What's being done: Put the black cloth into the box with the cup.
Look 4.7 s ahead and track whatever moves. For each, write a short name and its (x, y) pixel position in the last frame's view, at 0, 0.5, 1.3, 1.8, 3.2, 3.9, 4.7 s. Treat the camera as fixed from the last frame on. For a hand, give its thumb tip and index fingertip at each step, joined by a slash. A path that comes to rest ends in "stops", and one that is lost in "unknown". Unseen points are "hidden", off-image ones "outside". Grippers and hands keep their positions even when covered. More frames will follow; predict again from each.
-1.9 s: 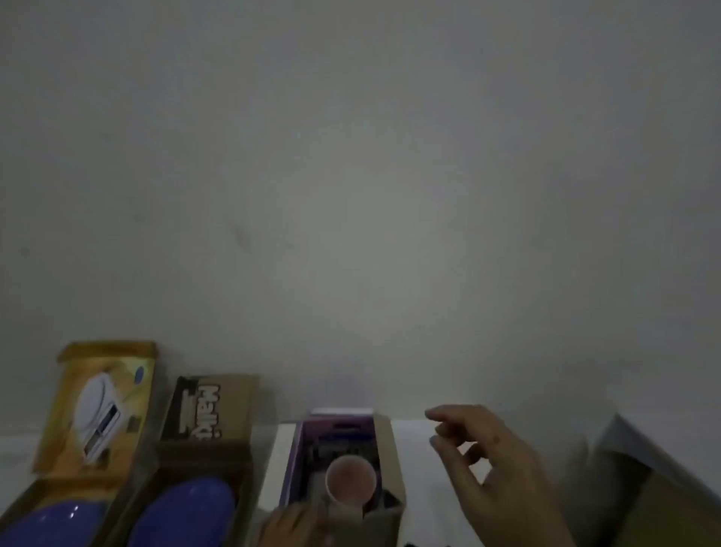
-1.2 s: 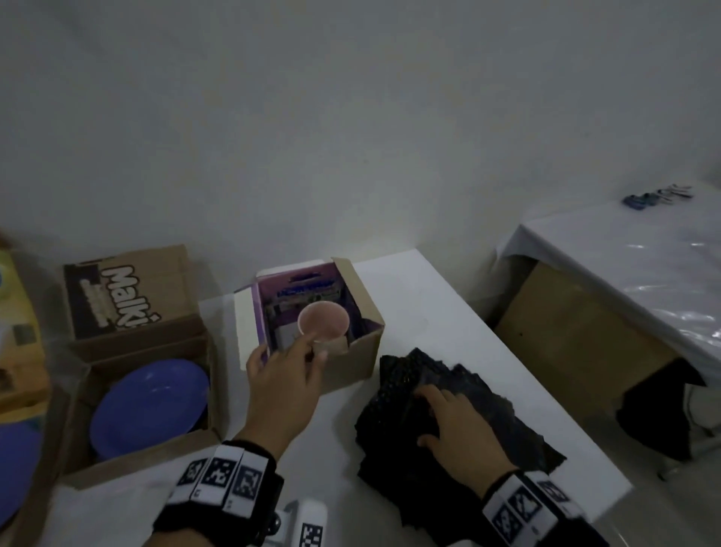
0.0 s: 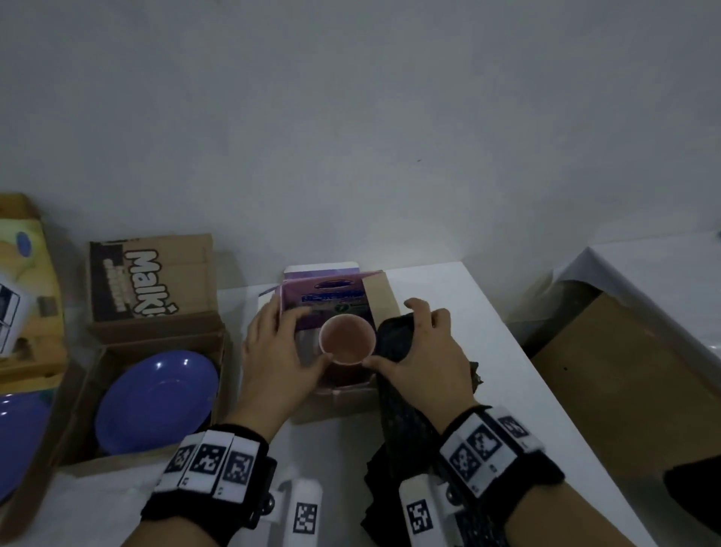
black cloth sheet: (406, 383) (412, 383) (417, 327) (431, 363) (341, 346) (344, 369) (324, 379)
left hand: (329, 356)/(313, 309) (292, 361)/(293, 308) (299, 349)/(294, 320) (296, 347)/(297, 319) (297, 331)/(294, 312) stops
right hand: (365, 356)/(404, 305) (379, 356)/(405, 307) (392, 291)/(428, 253) (408, 314)/(391, 296) (362, 372)/(365, 361) (346, 379)/(351, 379) (322, 379)/(332, 393)

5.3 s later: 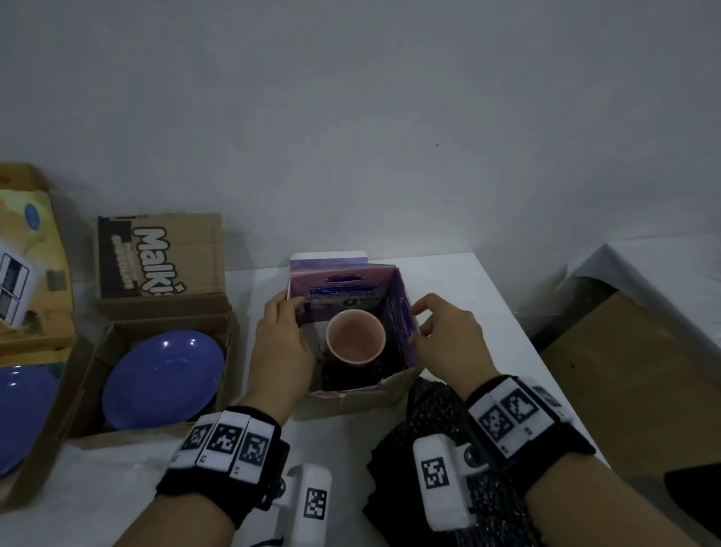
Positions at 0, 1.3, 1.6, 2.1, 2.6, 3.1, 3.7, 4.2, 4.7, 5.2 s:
black cloth sheet: (456, 462) (456, 462) (456, 462) (462, 372) (421, 420) (403, 317) (382, 295) (352, 312) (384, 321) (384, 321)
left hand: (295, 330)/(305, 297) (301, 328)/(299, 296) (296, 339)/(294, 288) (294, 338)/(296, 294) (294, 342)/(296, 292) (298, 342)/(297, 291) (298, 316)/(299, 305) (293, 322)/(302, 304) (293, 325)/(301, 304) (312, 335)/(300, 302)
right hand: (418, 333)/(411, 314) (447, 328)/(451, 338) (431, 479)/(418, 429) (518, 327)/(486, 320) (417, 373)/(408, 367) (422, 333)/(407, 287) (373, 334)/(373, 317) (360, 331)/(363, 330) (350, 402)/(344, 390) (367, 394)/(371, 373)

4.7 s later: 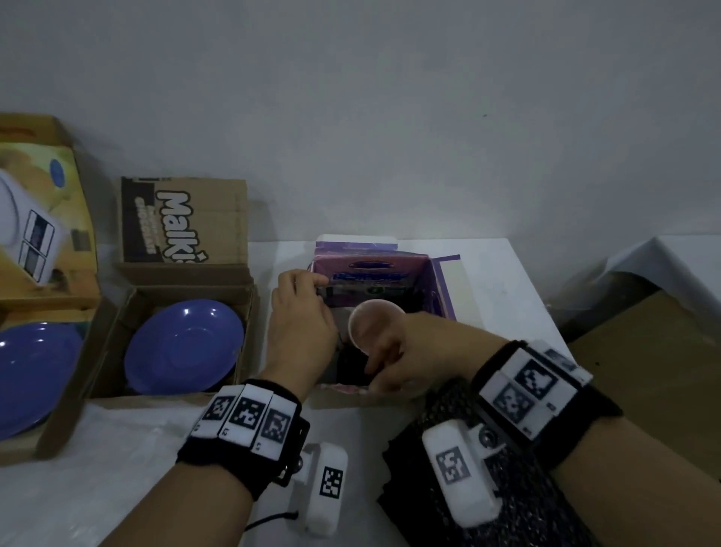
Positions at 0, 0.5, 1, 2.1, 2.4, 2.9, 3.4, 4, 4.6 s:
black cloth sheet: (484, 474) (484, 474) (484, 474) (426, 333) (420, 343) (420, 337) (427, 351) stops
black cloth sheet: hidden hidden hidden (492, 518) (492, 518) (492, 518) (492, 518) (495, 497) (498, 427)
left hand: (316, 303)/(324, 283) (334, 315)/(323, 280) (341, 319)/(326, 286) (332, 318)/(327, 290) (334, 318)/(329, 288) (334, 316)/(329, 288) (335, 318)/(330, 289) (335, 316)/(328, 286) (330, 292)/(335, 288)
right hand: (372, 389)/(365, 375) (391, 383)/(396, 361) (450, 492)/(445, 418) (445, 333)/(413, 323) (412, 366)/(442, 392) (407, 358)/(426, 380) (433, 435)/(455, 403) (483, 409)/(481, 405) (541, 312)/(497, 315)

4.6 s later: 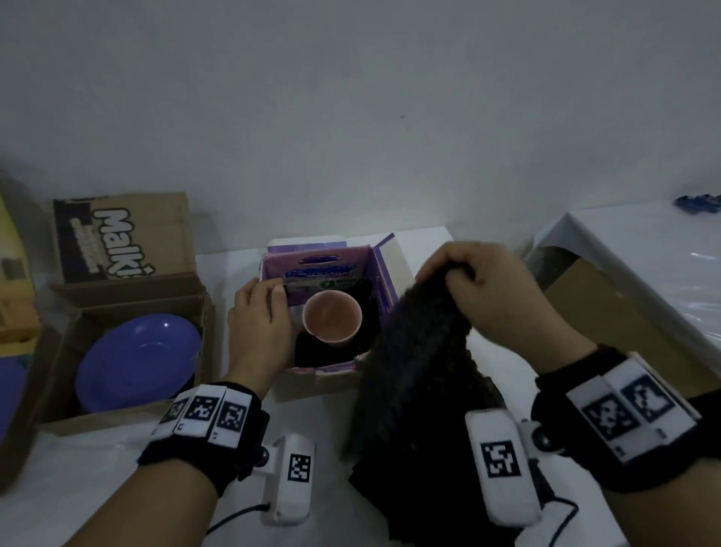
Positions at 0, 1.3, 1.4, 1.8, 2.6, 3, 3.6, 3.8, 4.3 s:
black cloth sheet: (411, 355) (278, 250) (282, 256) (301, 268) (315, 312) (299, 303) (296, 312) (293, 296) (294, 307)
left hand: (279, 286)/(285, 284) (255, 278)/(265, 271) (256, 276)/(264, 266) (261, 279)/(273, 261) stops
right hand: (454, 273)/(418, 279) (300, 310)/(291, 290) (294, 298)/(293, 292) (288, 296)/(289, 303) (307, 308)/(336, 284) (285, 330)/(276, 330) (302, 330)/(287, 324) (290, 353)/(280, 329) (290, 340)/(287, 299)

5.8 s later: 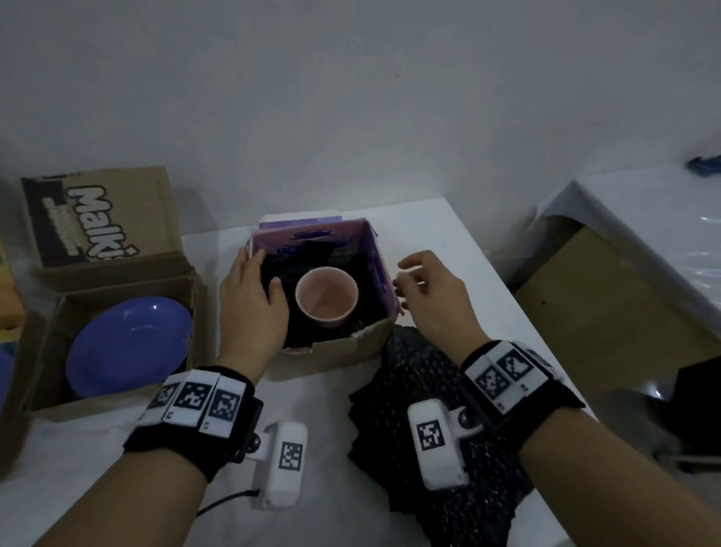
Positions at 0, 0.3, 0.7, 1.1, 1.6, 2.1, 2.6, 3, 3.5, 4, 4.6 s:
black cloth sheet: (434, 423) (434, 423) (425, 400) (383, 301) (373, 261) (391, 195) (330, 233) (321, 259) (317, 261) (321, 265) (326, 264)
right hand: (404, 274)/(400, 267) (401, 416)/(402, 369) (430, 343)/(422, 342) (363, 289)/(378, 238) (357, 252)/(377, 241) (398, 172)/(391, 157) (308, 255)/(321, 254) (321, 274)/(333, 281) (298, 271)/(307, 272) (323, 338)/(301, 272) (347, 302)/(304, 251)

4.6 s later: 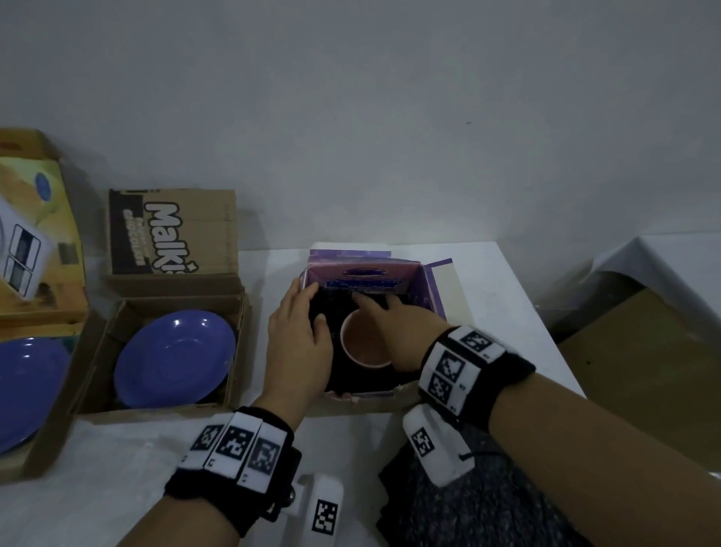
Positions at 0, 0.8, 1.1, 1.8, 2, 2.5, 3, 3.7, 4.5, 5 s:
black cloth sheet: (467, 491) (467, 491) (467, 491) (531, 356) (517, 251) (406, 351) (382, 379) stops
right hand: (392, 348)/(355, 288) (431, 422)/(444, 412) (460, 492)/(454, 440) (573, 363)/(578, 328) (514, 299)/(514, 262) (359, 383)/(385, 407) (390, 366)/(397, 366) (390, 350)/(360, 283) (414, 356)/(406, 270) (423, 430)/(449, 429)

